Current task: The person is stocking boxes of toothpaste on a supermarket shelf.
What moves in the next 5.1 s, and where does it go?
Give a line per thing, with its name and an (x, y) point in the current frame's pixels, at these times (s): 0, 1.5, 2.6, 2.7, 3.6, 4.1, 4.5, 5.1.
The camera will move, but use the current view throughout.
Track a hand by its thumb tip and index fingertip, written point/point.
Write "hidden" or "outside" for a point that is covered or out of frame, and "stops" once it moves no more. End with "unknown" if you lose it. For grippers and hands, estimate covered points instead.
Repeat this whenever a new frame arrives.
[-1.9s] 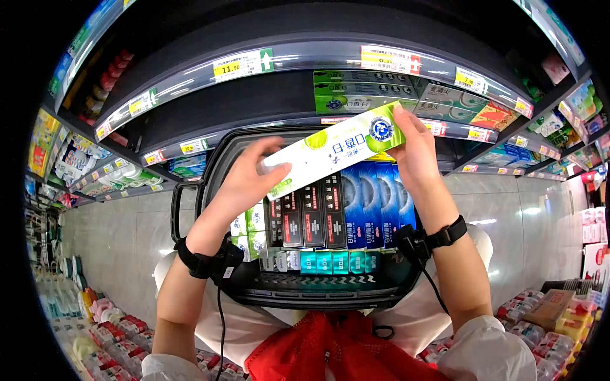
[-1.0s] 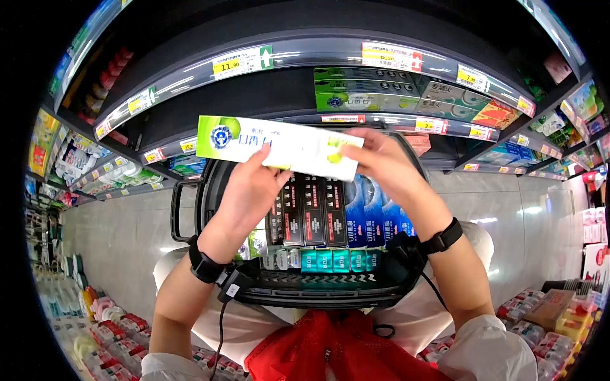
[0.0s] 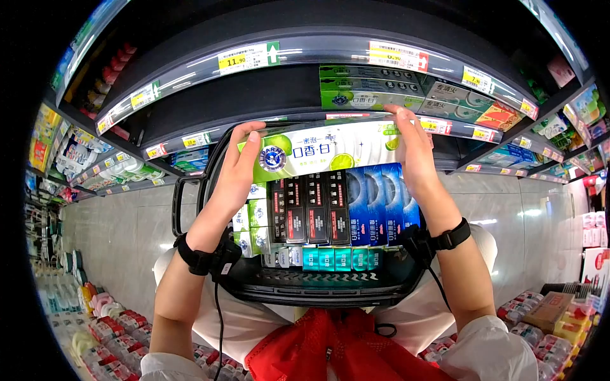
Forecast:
green and silver lime toothpaste box: (322, 150) (325, 235) (344, 239) (344, 240) (341, 197) (336, 152) (335, 144) (338, 137)
left hand: (254, 130)/(264, 126) (277, 241)/(275, 223) (300, 252)/(308, 217) (300, 252)/(308, 216) (291, 210)/(297, 174) (284, 164)/(277, 134) (284, 157)/(277, 124) (278, 135)/(273, 123)
right hand: (402, 108)/(385, 106) (377, 213)/(390, 218) (362, 202)/(377, 203) (360, 205)/(378, 206) (377, 202)/(374, 177) (388, 166)/(387, 133) (393, 138)/(393, 124) (407, 119)/(400, 118)

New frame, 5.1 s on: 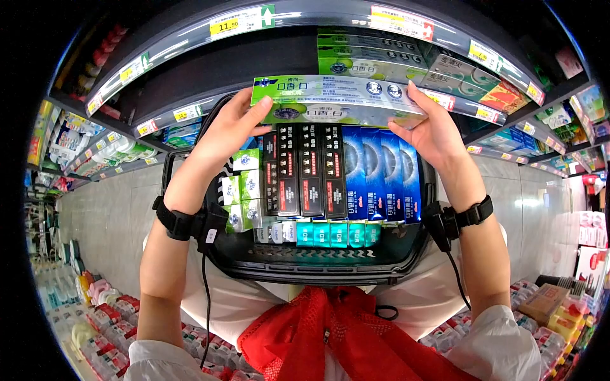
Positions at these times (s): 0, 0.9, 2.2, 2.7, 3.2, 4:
green and silver lime toothpaste box: (335, 100) (340, 106) (353, 108) (336, 111) (340, 142) (416, 80)
left hand: (270, 96)/(265, 86) (262, 88)/(283, 101) (285, 133)/(281, 77) (265, 95)/(275, 105) (294, 154)/(291, 122) (368, 82)/(380, 60)
right hand: (411, 85)/(403, 84) (418, 85)/(400, 85) (443, 83)/(422, 81) (408, 98)/(401, 99) (398, 127)/(391, 128) (483, 101)/(462, 100)

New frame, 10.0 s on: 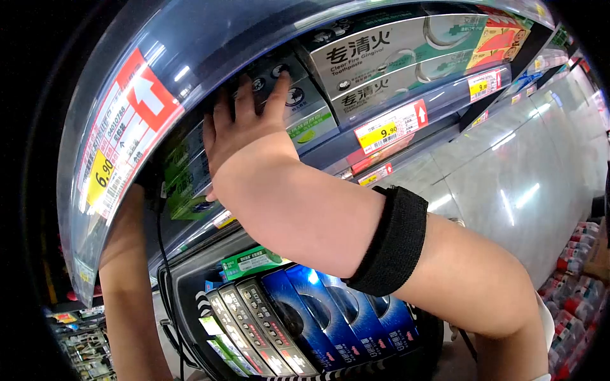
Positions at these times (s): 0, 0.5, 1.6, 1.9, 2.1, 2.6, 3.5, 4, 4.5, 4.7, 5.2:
green and silver lime toothpaste box: hidden hidden (209, 317) (191, 330) (156, 346) (140, 336) (177, 351) (165, 348) (166, 334) (170, 339) (188, 333)
right hand: (214, 173)/(212, 105) (218, 181)/(213, 108) (288, 323)/(285, 277) (273, 301)/(276, 262) (252, 317)/(258, 275) (171, 372)/(183, 329) (178, 308)/(188, 263) (147, 330)/(171, 289) (152, 320)/(167, 275) (161, 319)/(177, 267) (194, 298)/(209, 263)

